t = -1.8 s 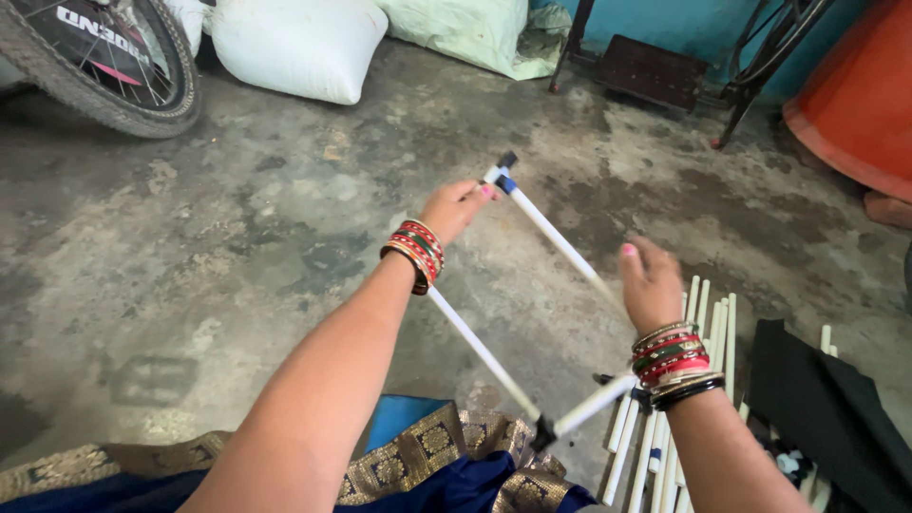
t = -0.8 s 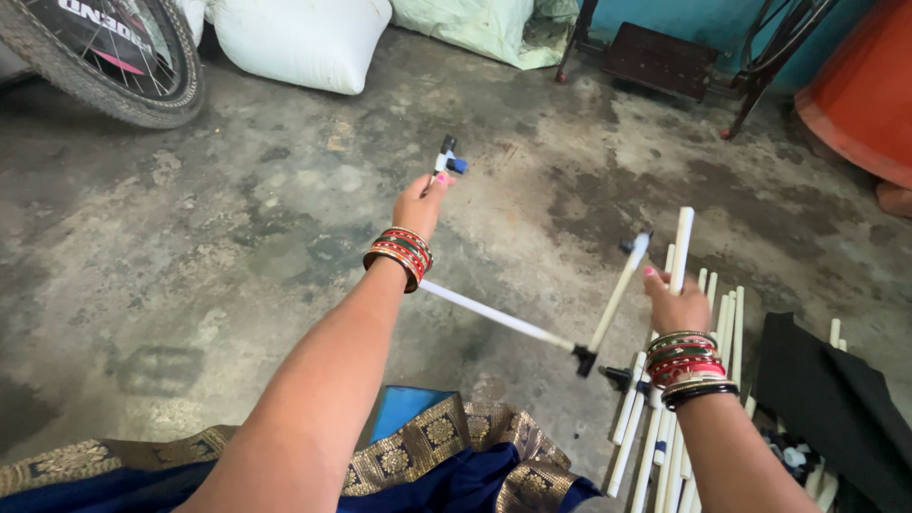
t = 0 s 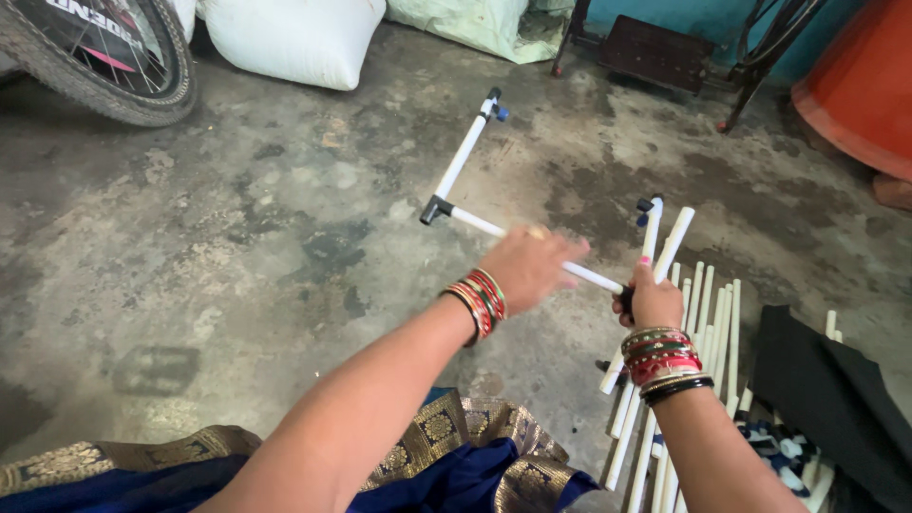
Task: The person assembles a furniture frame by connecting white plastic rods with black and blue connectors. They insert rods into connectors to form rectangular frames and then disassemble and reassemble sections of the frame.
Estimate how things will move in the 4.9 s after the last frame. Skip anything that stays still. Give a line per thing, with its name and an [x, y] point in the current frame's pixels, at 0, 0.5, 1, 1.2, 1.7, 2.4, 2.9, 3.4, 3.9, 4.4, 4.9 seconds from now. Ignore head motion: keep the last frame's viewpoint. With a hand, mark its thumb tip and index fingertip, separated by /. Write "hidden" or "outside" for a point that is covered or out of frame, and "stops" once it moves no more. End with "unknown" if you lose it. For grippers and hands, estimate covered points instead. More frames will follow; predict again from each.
white plastic rod: [648, 296] [648, 282] [689, 294] [649, 304] [611, 304] [637, 336] [704, 377] [745, 425] stops
white plastic rod: [539, 252] [518, 272] [477, 227] [485, 206] [491, 222] [473, 227] [480, 234] [487, 245] [485, 245] [499, 249] [494, 248]
white plastic rod: [648, 249] [644, 224] [703, 242] [656, 249] [581, 250] [522, 227] [533, 231] [540, 242] [538, 237] [545, 265] [543, 258]
white plastic rod: [460, 157] [417, 213] [367, 279] [391, 289] [449, 313] [399, 278] [407, 286] [411, 293] [409, 294] [396, 257] [396, 231]
black corner connector: [627, 298] [618, 291] [659, 294] [625, 305] [605, 315] [573, 275] [587, 275] [592, 288] [592, 279] stops
black corner connector: [435, 209] [409, 256] [366, 229] [379, 245] [400, 269] [367, 246] [378, 260] [384, 264] [379, 256] [392, 212] [389, 203]
blue and black connector: [650, 208] [646, 171] [718, 193] [662, 204] [555, 201] [472, 184] [477, 193] [483, 202] [478, 205] hidden hidden
blue and black connector: [494, 107] [431, 296] [438, 319] [441, 330] [475, 338] hidden hidden hidden hidden [397, 289] [400, 256]
left hand: [572, 284]/[582, 245] [577, 280]/[572, 279] [526, 218]/[514, 223] [525, 189]/[517, 193] [531, 213]/[519, 206] [503, 218]/[512, 215] [519, 228]/[517, 219] [520, 237]/[525, 230] [515, 236]/[524, 228] [533, 266]/[526, 263] [525, 260]/[528, 258]
right hand: [644, 259]/[631, 287] [631, 243]/[625, 278] [674, 253]/[663, 278] [636, 266]/[629, 283] [602, 270]/[578, 288] [632, 298]/[619, 304] [703, 377]/[711, 363] [720, 378]/[734, 370] [603, 253]/[587, 270] [614, 261]/[594, 262] [610, 253]/[595, 281]

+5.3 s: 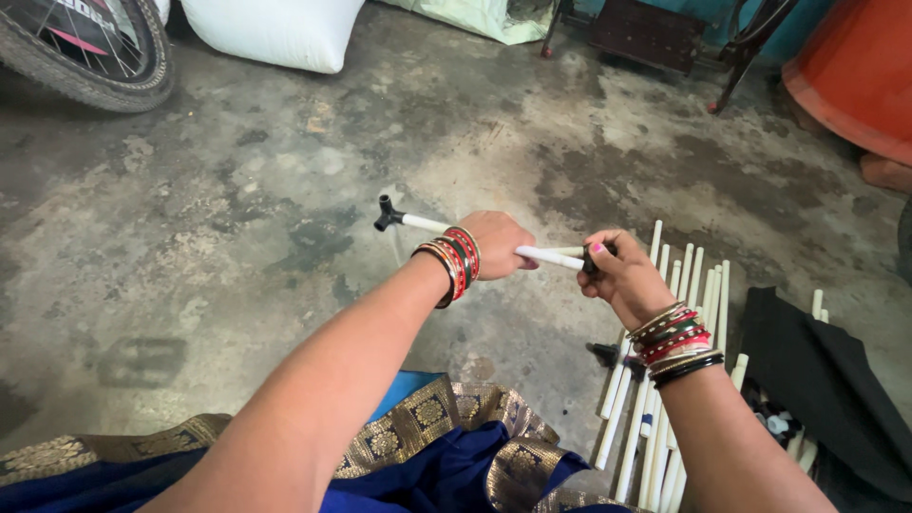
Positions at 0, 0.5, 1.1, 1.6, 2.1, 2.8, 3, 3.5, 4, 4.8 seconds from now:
white plastic rod: [493, 242] [487, 229] [488, 244] [490, 234] [489, 230] [484, 247] [476, 226] [477, 239] [480, 232] [492, 253]
white plastic rod: [544, 251] [538, 241] [529, 259] [537, 251] [543, 240] [534, 254] [527, 238] [529, 248] [531, 238] hidden
white plastic rod: [399, 249] [391, 228] [391, 223] [391, 220] [392, 237] [382, 267] [378, 230] [375, 254] [379, 256] [387, 261]
black corner connector: [594, 258] [588, 252] [597, 254] [591, 258] [591, 234] [589, 263] [579, 246] [583, 253] [583, 239] [602, 257]
black corner connector: [388, 214] [380, 192] [381, 236] [382, 187] [381, 201] [382, 232] [366, 193] [372, 220] [374, 215] [387, 231]
blue and black connector: [393, 248] [396, 258] [400, 351] [391, 248] [389, 252] [386, 257] [385, 258] hidden hidden hidden
left hand: [533, 266]/[522, 262] [524, 249]/[519, 245] [532, 271]/[525, 271] [523, 258]/[519, 251] [524, 252]/[524, 245] [525, 275]/[519, 267] [511, 248]/[505, 243] [514, 266]/[511, 253] [520, 254]/[516, 245] [541, 282]/[520, 281]
right hand: [595, 246]/[592, 247] [602, 237]/[587, 247] [593, 255]/[587, 237] [589, 252]/[579, 255] [606, 236]/[600, 216] [574, 271]/[578, 261] [587, 251]/[601, 213] [577, 259]/[574, 243] [596, 233]/[597, 219] [580, 264]/[577, 258]

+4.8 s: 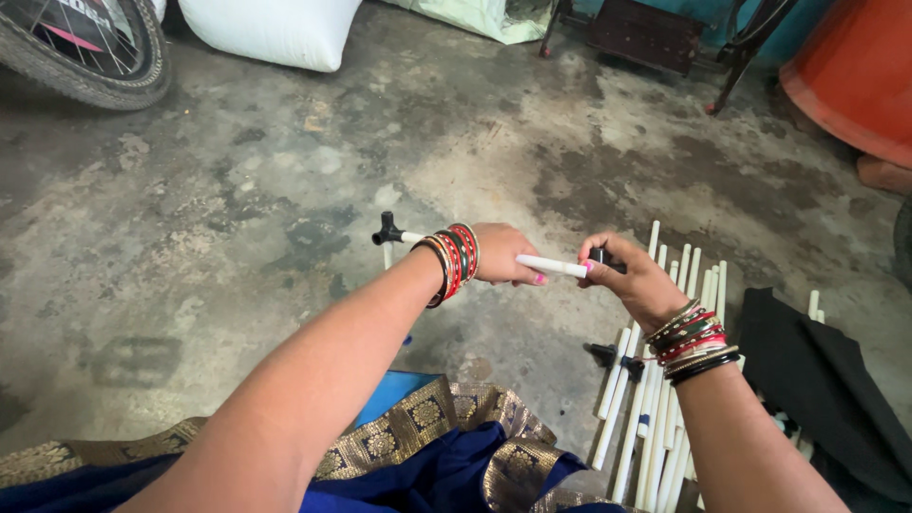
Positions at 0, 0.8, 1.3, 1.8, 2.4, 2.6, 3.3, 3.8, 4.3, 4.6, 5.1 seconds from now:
white plastic rod: [493, 254] [490, 243] [482, 234] [487, 246] [491, 234] [492, 235] [493, 235] [483, 232] [491, 250] [477, 230] [491, 220]
white plastic rod: hidden [541, 257] [533, 251] [539, 258] [541, 256] [548, 252] [545, 251] [532, 250] [542, 262] [526, 231] [537, 193]
white plastic rod: [388, 261] [385, 246] [384, 224] [379, 255] [390, 224] [384, 244] [390, 236] [376, 227] [384, 259] [407, 272] [447, 295]
black corner connector: [604, 259] [600, 257] [587, 265] [602, 262] [596, 267] [600, 251] [601, 260] [588, 266] [611, 251] [645, 271] hidden
black corner connector: [388, 231] [383, 204] [379, 183] [379, 221] [389, 178] [382, 201] [386, 190] [377, 181] [384, 230] [369, 226] [397, 255]
blue and black connector: hidden hidden [384, 257] [384, 258] [384, 260] [382, 260] [377, 261] [373, 262] [393, 304] [404, 329] [474, 319]
left hand: [543, 283]/[521, 283] [536, 274]/[525, 267] [517, 257]/[517, 251] [537, 276]/[529, 267] [533, 269]/[522, 260] [540, 269]/[528, 259] [540, 264]/[525, 255] [523, 260]/[515, 254] [536, 279]/[516, 279] [524, 249]/[512, 241] [546, 208]/[527, 208]
right hand: [581, 266]/[579, 260] [582, 278]/[584, 244] [619, 227]/[583, 257] [585, 267]/[589, 252] [600, 238]/[575, 256] [604, 243]/[587, 245] [603, 235]/[583, 249] [611, 240]/[592, 246] [595, 272]/[604, 260] [630, 278]/[637, 268] [657, 352]/[657, 342]

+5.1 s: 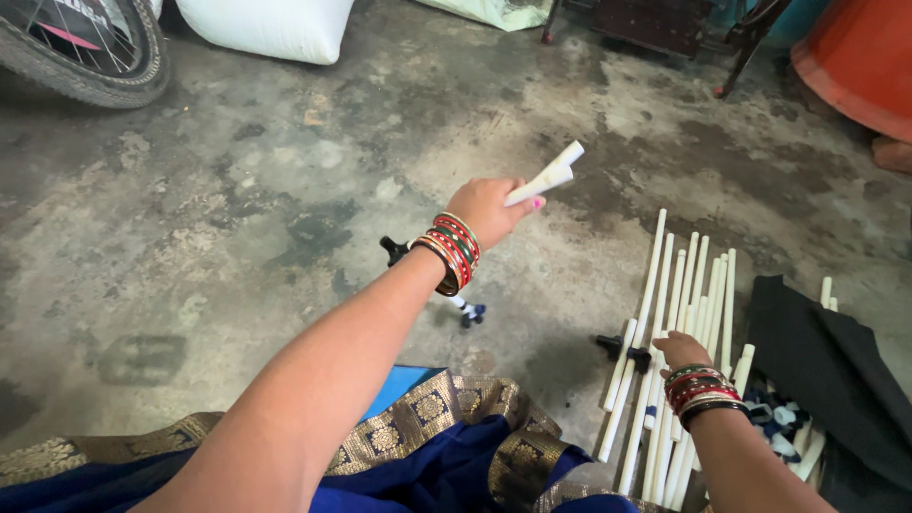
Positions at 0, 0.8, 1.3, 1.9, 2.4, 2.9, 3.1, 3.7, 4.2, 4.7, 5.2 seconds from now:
white plastic rod: [487, 214] [502, 211] [496, 227] [463, 217] [447, 221] [444, 221] [442, 220] [443, 223] [448, 224] [454, 225] [445, 231]
white plastic rod: [534, 185] [519, 177] [532, 187] [545, 210] [540, 223] [528, 224] [532, 222] [530, 222] [536, 226] [546, 228] [535, 222]
white plastic rod: [445, 291] [519, 273] [467, 294] [356, 211] [355, 251] [355, 250] [358, 256] [360, 260] [378, 257] stops
black corner connector: [393, 251] [523, 312] [496, 319] [401, 238] hidden hidden hidden hidden hidden hidden [396, 321]
blue and black connector: hidden [563, 232] [587, 234] [597, 256] [611, 241] [587, 248] [598, 237] [596, 252] [592, 257] [612, 245] [606, 243]
blue and black connector: [472, 313] [520, 247] [432, 216] [305, 172] [334, 209] [333, 210] [342, 218] [348, 227] [374, 226] [372, 230] [375, 242]
left hand: [543, 201]/[524, 201] [527, 176]/[534, 183] [536, 184]/[526, 174] [503, 204]/[519, 180] [493, 203]/[491, 219] [490, 197]/[487, 205] [489, 194]/[488, 205] [491, 196]/[485, 215] [497, 196]/[490, 212] [504, 197]/[499, 215] [496, 194]/[491, 219]
right hand: [659, 343]/[658, 332] [581, 228]/[564, 237] [600, 222]/[590, 220] [603, 237]/[599, 253] [598, 243]/[599, 223] [598, 235]/[591, 244] [610, 244]/[603, 235] [592, 261]/[592, 237] [601, 244]/[594, 242] [622, 243]/[611, 242] [615, 255]/[621, 242]

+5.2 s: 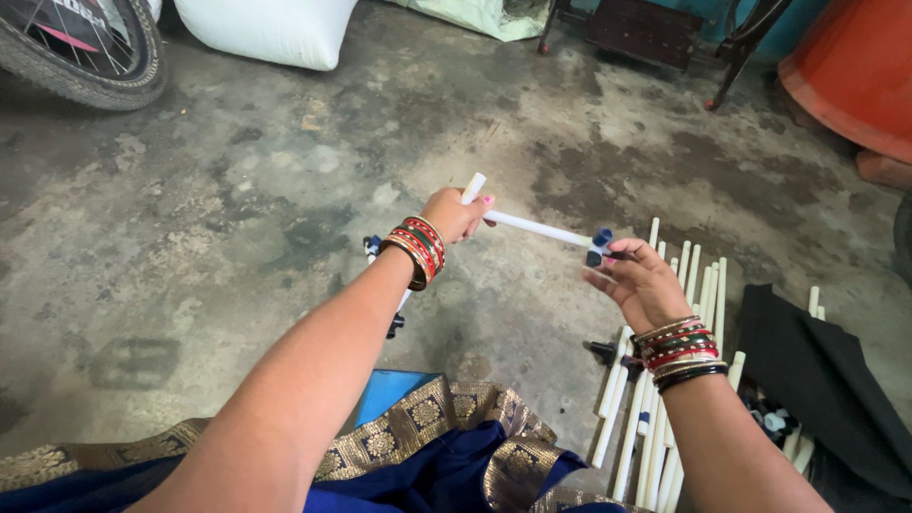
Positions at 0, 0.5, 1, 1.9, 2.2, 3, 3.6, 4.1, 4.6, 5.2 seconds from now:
white plastic rod: [442, 235] [440, 235] [452, 239] [469, 254] [478, 249] [488, 225] [529, 229] [500, 258] [513, 261] [535, 255]
white plastic rod: [532, 227] [526, 222] [538, 230] [735, 368] [745, 409] [727, 401] stops
white plastic rod: [375, 266] [367, 276] [382, 271] hidden hidden [517, 291] [593, 264] [590, 244] [603, 232] [619, 221]
black corner connector: [393, 325] [392, 330] [409, 329] [443, 326] [456, 321] [558, 295] [613, 276] [609, 260] [624, 261] [640, 259]
blue and black connector: [601, 248] [667, 295] hidden hidden hidden hidden hidden hidden hidden hidden
blue and black connector: [372, 247] [361, 253] [380, 248] hidden hidden [484, 283] [585, 252] [575, 220] [588, 200] [604, 185]
left hand: [493, 199]/[488, 224] [484, 196]/[482, 214] [498, 207]/[490, 221] [512, 203]/[513, 205] [515, 199]/[515, 202] [453, 153]/[479, 158] [533, 239]/[549, 200] [529, 262]/[521, 268] [527, 262]/[511, 276] [528, 255]/[515, 262]
right hand: [610, 260]/[616, 247] [657, 286]/[658, 282] [715, 367]/[731, 384] [731, 384]/[711, 410] [734, 419]/[764, 441] [563, 269]/[551, 290] [613, 267]/[608, 279] [594, 256]/[599, 263] [611, 254]/[615, 257] [624, 253]/[628, 254]

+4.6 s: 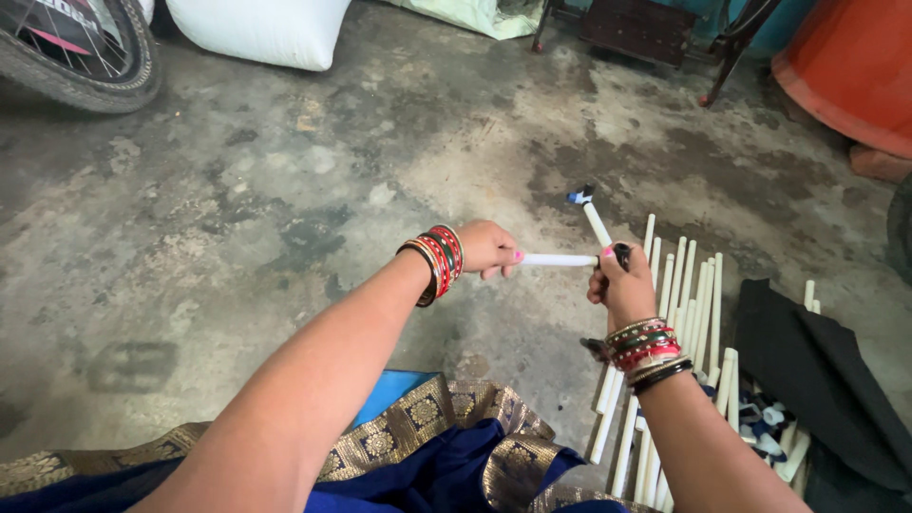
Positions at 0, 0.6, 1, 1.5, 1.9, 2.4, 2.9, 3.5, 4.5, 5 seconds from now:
white plastic rod: [509, 258] [531, 251] [549, 250] [552, 253] [554, 244] [557, 242] [518, 248] [592, 344] [616, 408] [616, 408]
white plastic rod: [598, 228] [615, 217] [631, 217] [630, 226] [641, 232] [645, 218] [685, 249] [667, 259] [541, 241] [539, 233]
black corner connector: [620, 256] [636, 255] [652, 252] [653, 258] [660, 262] [666, 253] [695, 269] [676, 279] [602, 262] [611, 247]
blue and black connector: [583, 197] [599, 182] [614, 178] [615, 192] [628, 199] [631, 182] [683, 225] [658, 240] [474, 210] [476, 222]
left hand: [524, 259]/[507, 274] [524, 252]/[512, 259] [520, 244]/[512, 255] [507, 242]/[500, 256] [500, 236]/[497, 234] [489, 228]/[493, 232] [482, 220]/[474, 236] [609, 347]/[607, 334] [492, 212]/[490, 208] [487, 210]/[476, 233]
right hand: [606, 250]/[611, 253] [619, 249]/[623, 250] [636, 248]/[639, 249] [637, 252]/[639, 254] [646, 253]/[647, 256] [653, 246]/[652, 248] [684, 261]/[688, 263] [665, 271]/[666, 275] [597, 262]/[589, 252] [589, 255]/[603, 229]

